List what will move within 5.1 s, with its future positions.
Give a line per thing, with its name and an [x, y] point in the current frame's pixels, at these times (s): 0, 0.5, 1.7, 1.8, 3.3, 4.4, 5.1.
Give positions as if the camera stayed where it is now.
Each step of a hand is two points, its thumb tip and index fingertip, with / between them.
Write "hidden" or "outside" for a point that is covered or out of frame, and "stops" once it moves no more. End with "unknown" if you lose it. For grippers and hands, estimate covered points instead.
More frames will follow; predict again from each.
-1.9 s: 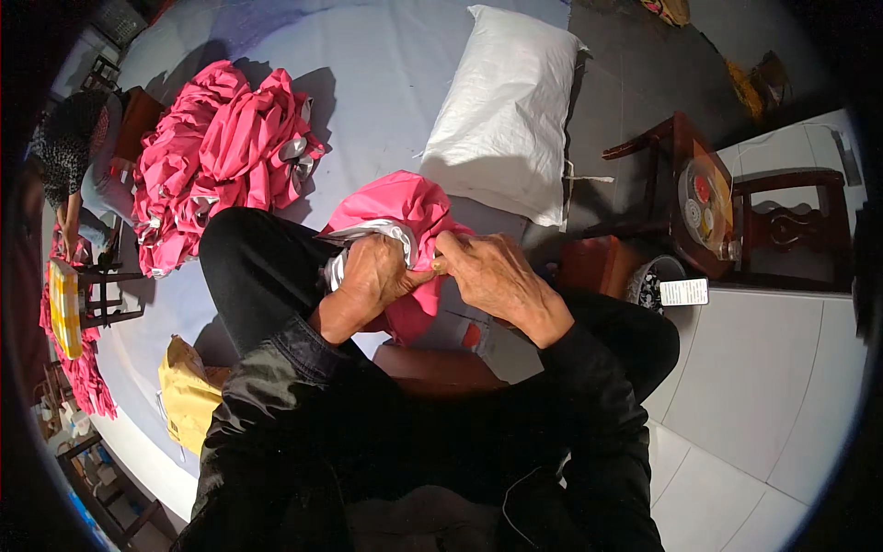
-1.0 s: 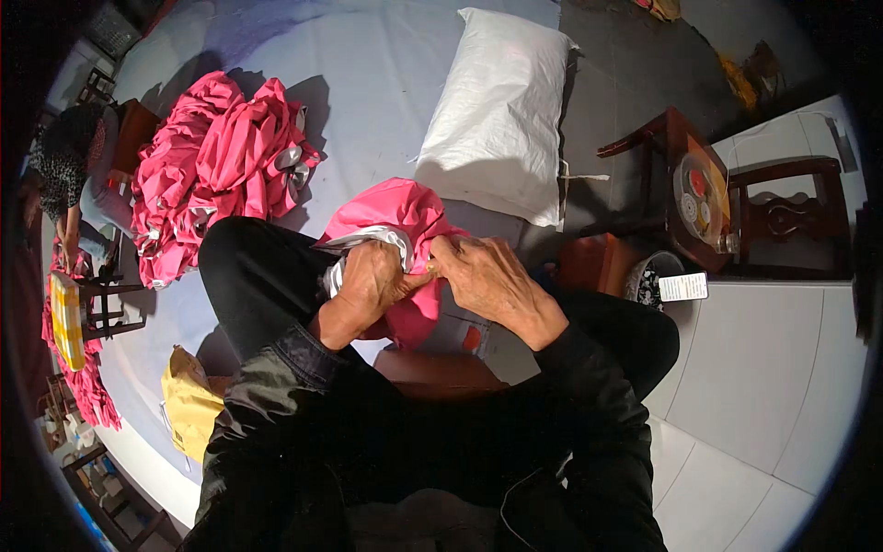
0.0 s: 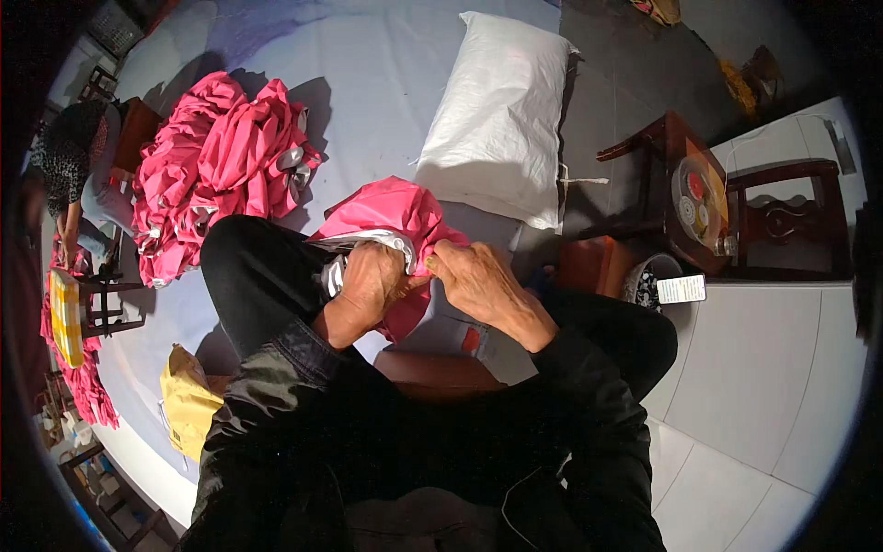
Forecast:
pink fabric cover with silver lining: [390, 228] [393, 225] [403, 217] [403, 217] [410, 215] [424, 219] [422, 215]
left hand: [422, 279]/[390, 272] [424, 274]/[392, 266] [455, 257]/[424, 258] [455, 258]/[425, 258] [456, 258]/[434, 254] [445, 223]/[421, 244] [447, 225]/[422, 236]
right hand: [431, 261]/[444, 263] [433, 257]/[440, 259] [454, 238]/[461, 220] [454, 237]/[462, 221] [462, 225]/[466, 215] [475, 218]/[478, 210] [467, 224]/[471, 214]

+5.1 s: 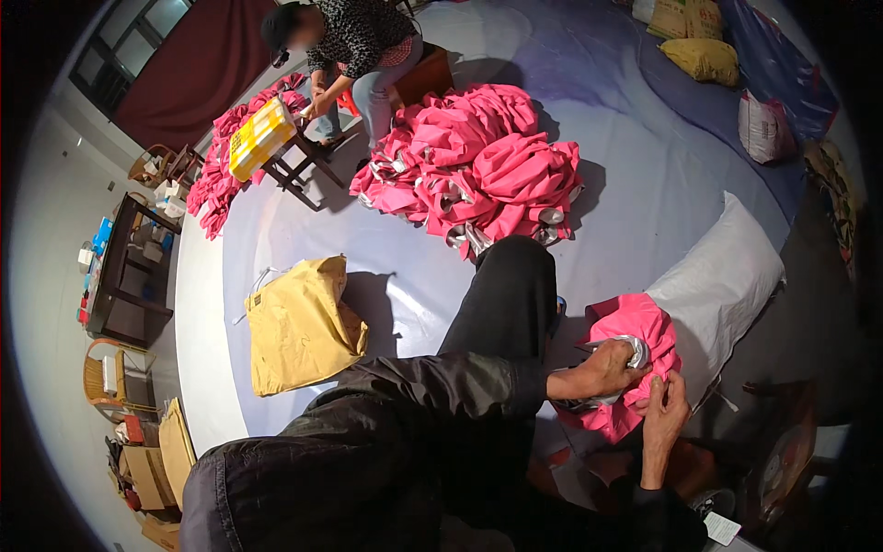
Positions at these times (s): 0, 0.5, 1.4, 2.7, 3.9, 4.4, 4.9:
pink fabric cover with silver lining: [636, 348] [638, 348] [646, 357] [665, 360] [677, 371] [661, 357] [653, 372]
left hand: [648, 369]/[625, 363] [647, 369]/[627, 364] [645, 363]/[623, 359] [608, 307]/[602, 299] [609, 311]/[602, 305] [604, 285]/[624, 294] [607, 318]/[615, 329]
right hand: [658, 378]/[662, 372] [657, 378]/[665, 373] [665, 377]/[674, 371] [724, 393]/[725, 389] [741, 408]/[743, 400] [728, 402]/[728, 395] [722, 399]/[723, 394]

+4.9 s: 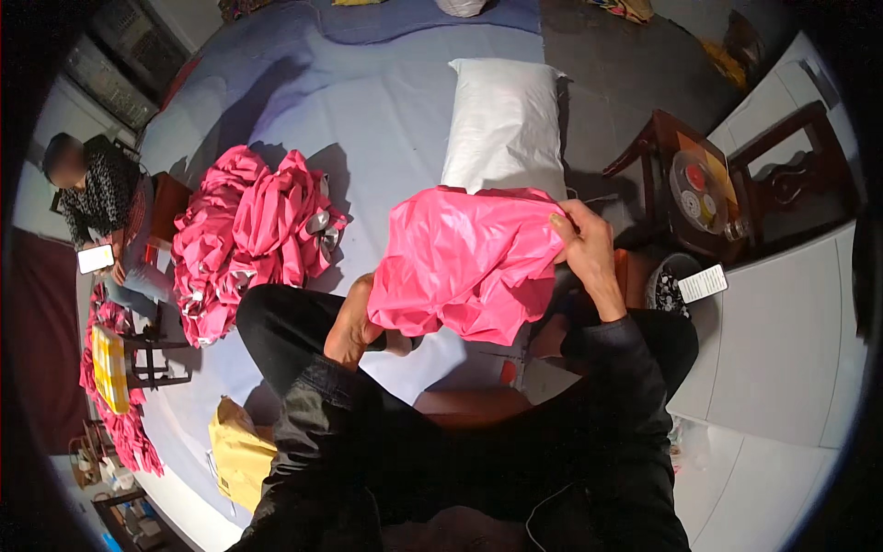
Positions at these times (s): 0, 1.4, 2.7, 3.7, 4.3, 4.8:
pink fabric cover with silver lining: [466, 262] [461, 309] [464, 344] [452, 331] [440, 321] [439, 327]
left hand: [388, 264]/[408, 263] [467, 303]/[433, 262] [479, 322]/[477, 300] [468, 318]/[460, 285] [449, 320]/[446, 296] [442, 329]/[448, 298]
right hand: [554, 217]/[554, 211] [480, 271]/[478, 257] [506, 272]/[489, 257] [515, 262]/[514, 256] [507, 281]/[516, 278] [505, 289]/[514, 286]

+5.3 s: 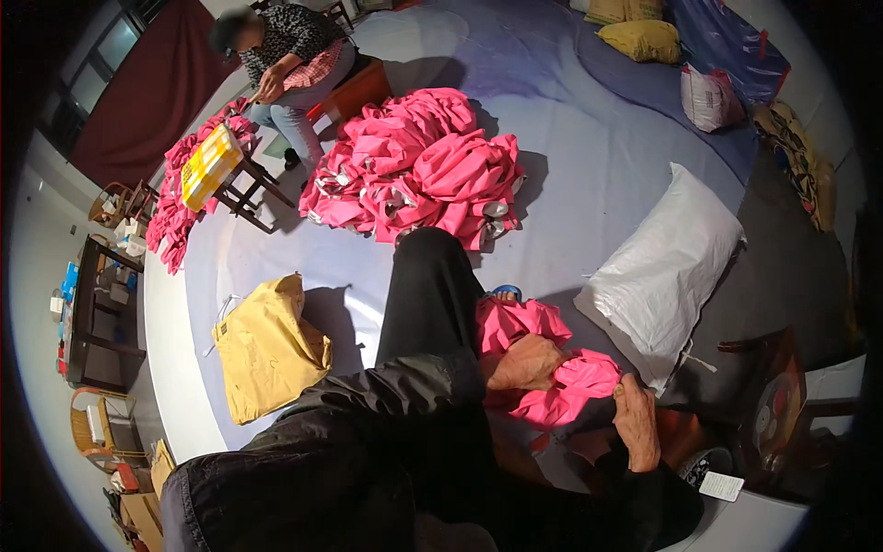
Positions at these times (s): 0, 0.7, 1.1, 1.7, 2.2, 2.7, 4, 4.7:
pink fabric cover with silver lining: [548, 373] [555, 388] [578, 375] [597, 395] [606, 384] [586, 347] [348, 131] hidden
left hand: [549, 378]/[572, 351] [572, 387]/[581, 356] [580, 389]/[587, 350] [571, 384]/[577, 362] [578, 373]/[582, 352] [581, 348]/[589, 342] [315, 134]/[320, 112] [614, 282]/[618, 271]
right hand: [618, 385]/[625, 389] [621, 371]/[633, 351] [638, 361]/[651, 352] [667, 358]/[669, 357] [670, 358]/[677, 343] [612, 353]/[595, 349] [657, 350]/[660, 335] [637, 356]/[628, 358]

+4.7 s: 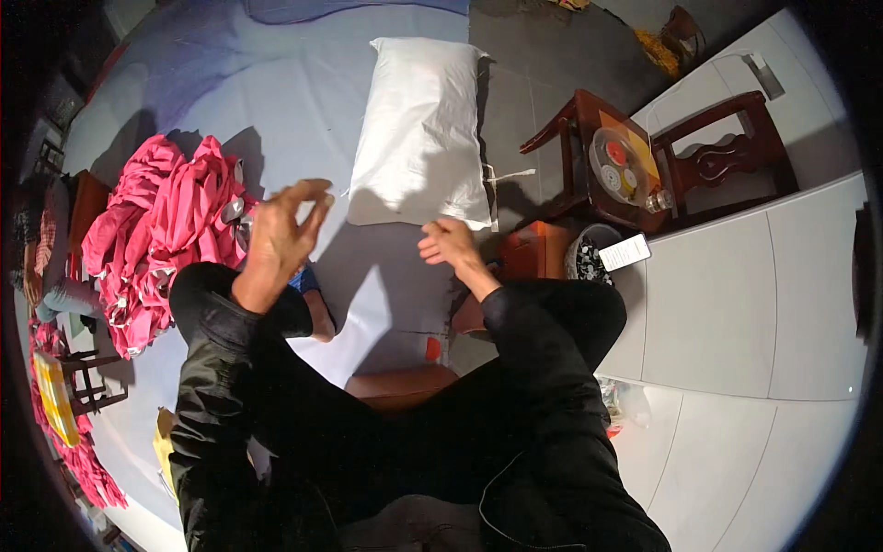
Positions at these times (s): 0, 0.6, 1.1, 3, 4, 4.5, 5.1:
white woven sack: [421, 132] [421, 132] [422, 114] [400, 265] [397, 269] [405, 285] [477, 220]
left hand: [321, 196]/[319, 183] [346, 218]/[346, 212] [336, 218]/[339, 208] [338, 152]/[338, 165] [319, 209]/[317, 208] [254, 232]/[265, 230] [177, 108]/[211, 97]
right hand: [429, 222]/[425, 230] [420, 210]/[411, 215] [444, 117]/[434, 115] [489, 165]/[485, 178] [493, 206]/[490, 215] [558, 246]/[551, 240] [698, 189]/[686, 172]

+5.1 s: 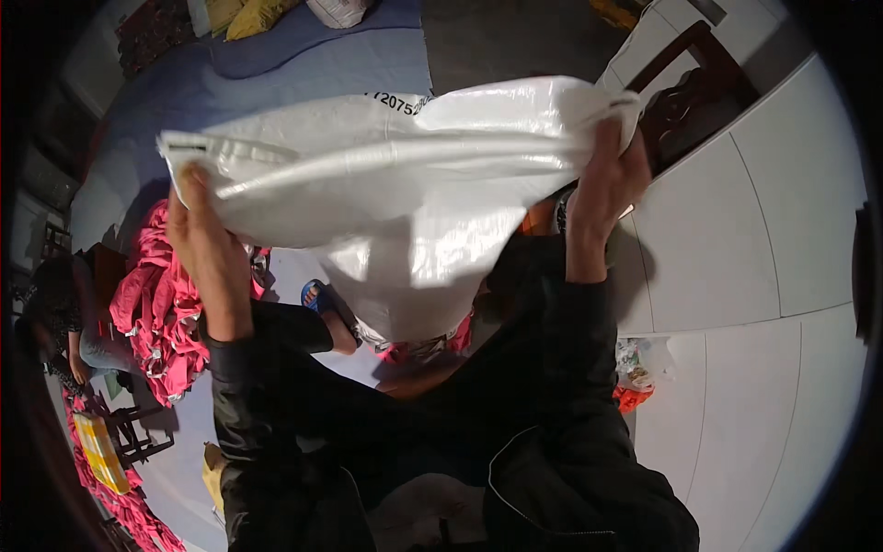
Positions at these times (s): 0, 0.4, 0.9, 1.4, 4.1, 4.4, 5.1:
white woven sack: [407, 200] [423, 195] [390, 155] [388, 145] [171, 528] outside [237, 540]
left hand: [182, 171]/[204, 159] [185, 191]/[205, 179] [241, 215]/[234, 198] [257, 193]/[257, 180] outside outside [211, 407]/[217, 397]
right hand: [618, 121]/[606, 110] [618, 132]/[614, 121] [671, 68]/[650, 74] [675, 35]/[662, 28] [453, 161]/[446, 163] [453, 157]/[448, 158] [449, 185]/[446, 185]

